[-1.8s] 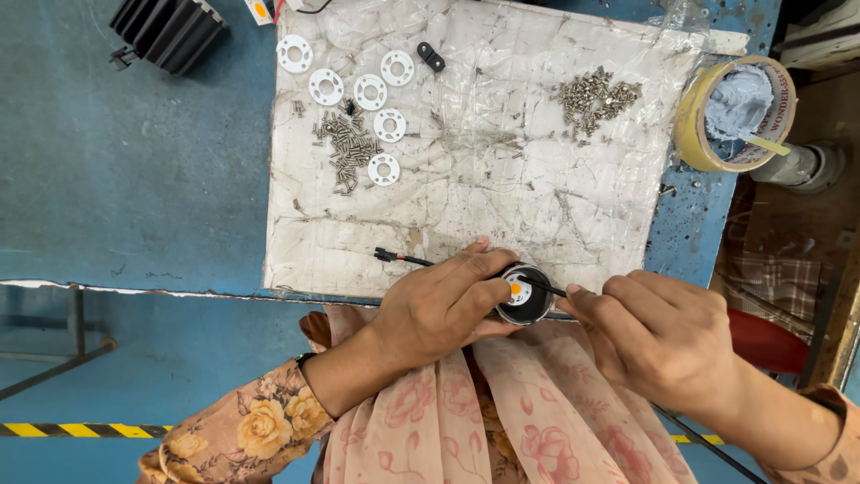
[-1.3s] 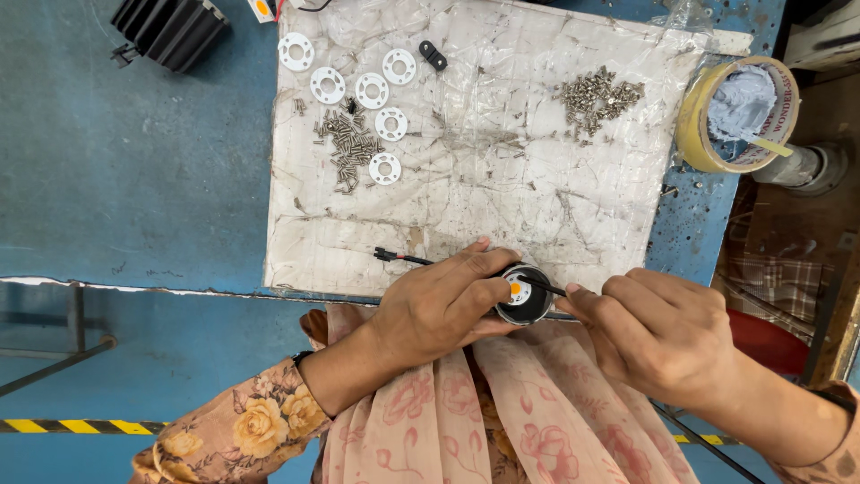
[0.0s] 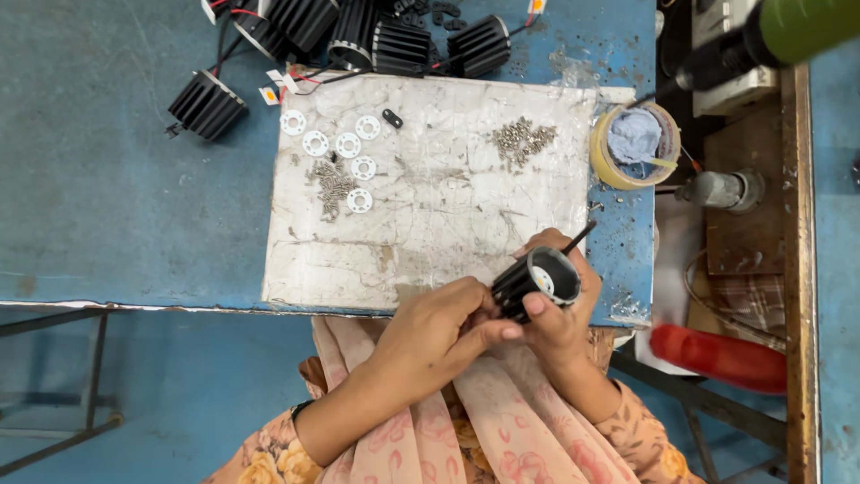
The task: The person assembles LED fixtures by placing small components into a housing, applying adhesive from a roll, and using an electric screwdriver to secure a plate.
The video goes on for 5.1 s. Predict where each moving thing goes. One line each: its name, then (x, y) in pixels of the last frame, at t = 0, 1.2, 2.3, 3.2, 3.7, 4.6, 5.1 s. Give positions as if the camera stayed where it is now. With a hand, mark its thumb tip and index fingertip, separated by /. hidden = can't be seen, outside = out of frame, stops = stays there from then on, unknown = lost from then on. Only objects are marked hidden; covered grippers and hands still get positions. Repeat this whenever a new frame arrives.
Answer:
black cylindrical LED housing: (535, 284) (486, 330) (468, 279) (466, 288) stops
thin black screwdriver bit: (576, 239) hidden (502, 275) (489, 276) (494, 265) (502, 246) (502, 246)
left hand: (513, 332)/(489, 315) (490, 374)/(480, 294) (477, 311)/(464, 248) (468, 316)/(461, 257) (464, 315)/(460, 294) (472, 319)/(463, 295) (476, 317)/(464, 292)
right hand: (543, 300)/(535, 254) (492, 380)/(498, 299) (519, 289)/(523, 279) (516, 292)/(505, 272) (527, 293)/(509, 273) (508, 217)/(499, 202) (476, 193)/(480, 183)

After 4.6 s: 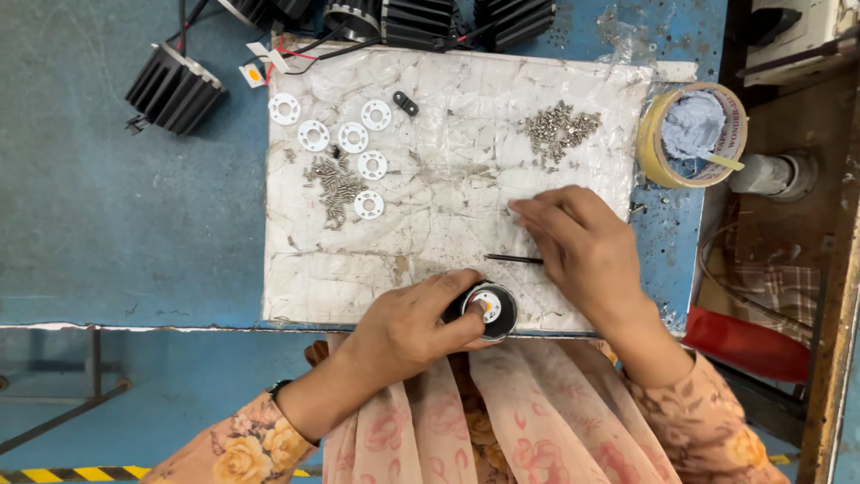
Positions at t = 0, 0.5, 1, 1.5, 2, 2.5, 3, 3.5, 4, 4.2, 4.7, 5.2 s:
small silver screw: hidden hidden hidden hidden hidden hidden (512, 201) (504, 195) (488, 300) (489, 300) (491, 301) hidden
right hand: (531, 223)/(523, 205) (494, 190)/(499, 178) (542, 175)/(542, 160) (540, 190)/(544, 181) (535, 183)/(539, 171) (530, 198)/(531, 187) (518, 201)/(525, 189) (507, 193)/(513, 183) (504, 307)/(504, 289) (499, 304)/(493, 290) (519, 324)/(503, 300) (704, 399)/(697, 380)

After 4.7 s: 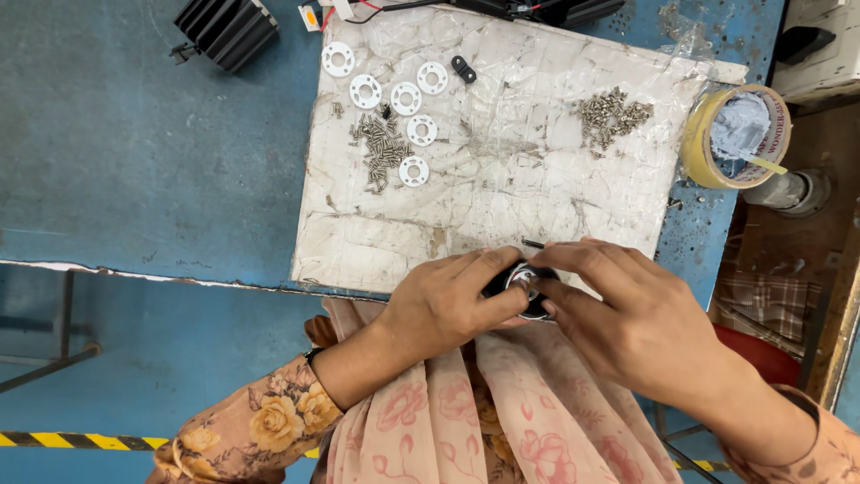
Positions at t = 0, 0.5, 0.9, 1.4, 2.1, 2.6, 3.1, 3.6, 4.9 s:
black cylindrical LED housing: (521, 289) (521, 288) (524, 289) (523, 284) (526, 282) (529, 278) (529, 279) (520, 166) (535, 293)
green electric screwdriver: hidden outside (789, 338) (720, 315) (703, 309) (672, 277) (691, 286) outside (710, 374)
left hand: (523, 320)/(514, 291) (522, 320)/(511, 290) (519, 321)/(514, 289) (518, 315)/(507, 289) (517, 305)/(509, 289) (520, 304)/(516, 285) (524, 307)/(514, 278) (515, 150)/(519, 150) (521, 325)/(536, 258)
right hand: (560, 311)/(549, 286) (762, 391)/(756, 373) outside/(829, 413) outside/(821, 399) outside/(834, 393) (784, 261)/(777, 308) outside outside outside/(842, 460)

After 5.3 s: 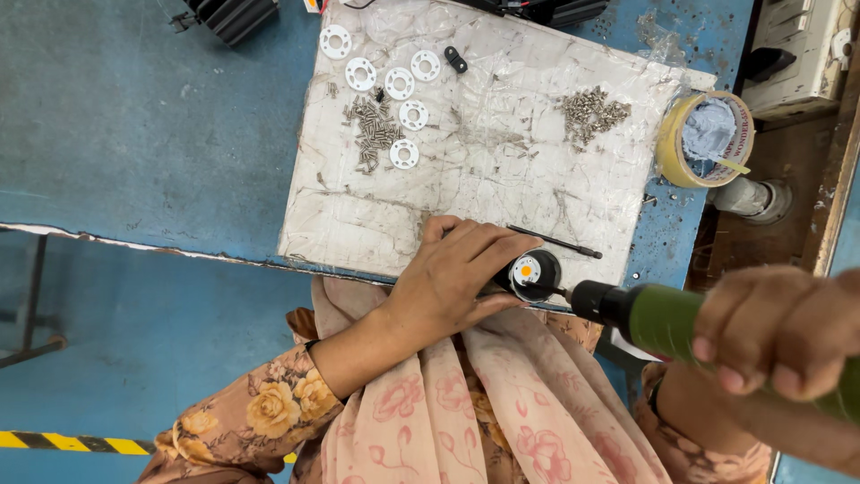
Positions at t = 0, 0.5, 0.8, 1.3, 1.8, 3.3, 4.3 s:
green electric screwdriver: (679, 324) (666, 303) (639, 305) (733, 288) (698, 283) (682, 301) (714, 351)
right hand: (808, 374)/(799, 379) (774, 346)/(795, 359) (752, 360)/(772, 369) outside outside/(829, 327) (798, 351)/(797, 347) outside/(849, 409)

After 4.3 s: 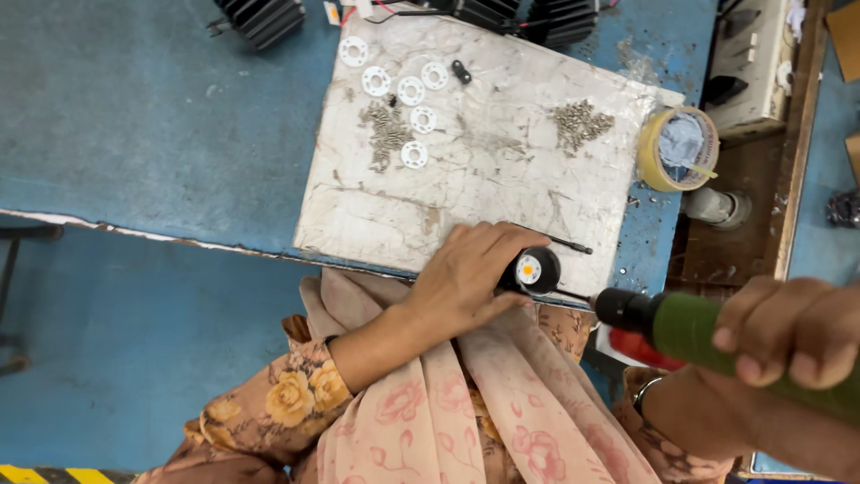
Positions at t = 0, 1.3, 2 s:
green electric screwdriver: (699, 331) (654, 298) (658, 315)
left hand: (522, 302)/(544, 240) (521, 291)/(536, 221) (519, 284)/(533, 225)
right hand: outside/(815, 375) (758, 347)/(755, 337) (737, 375)/(746, 376)

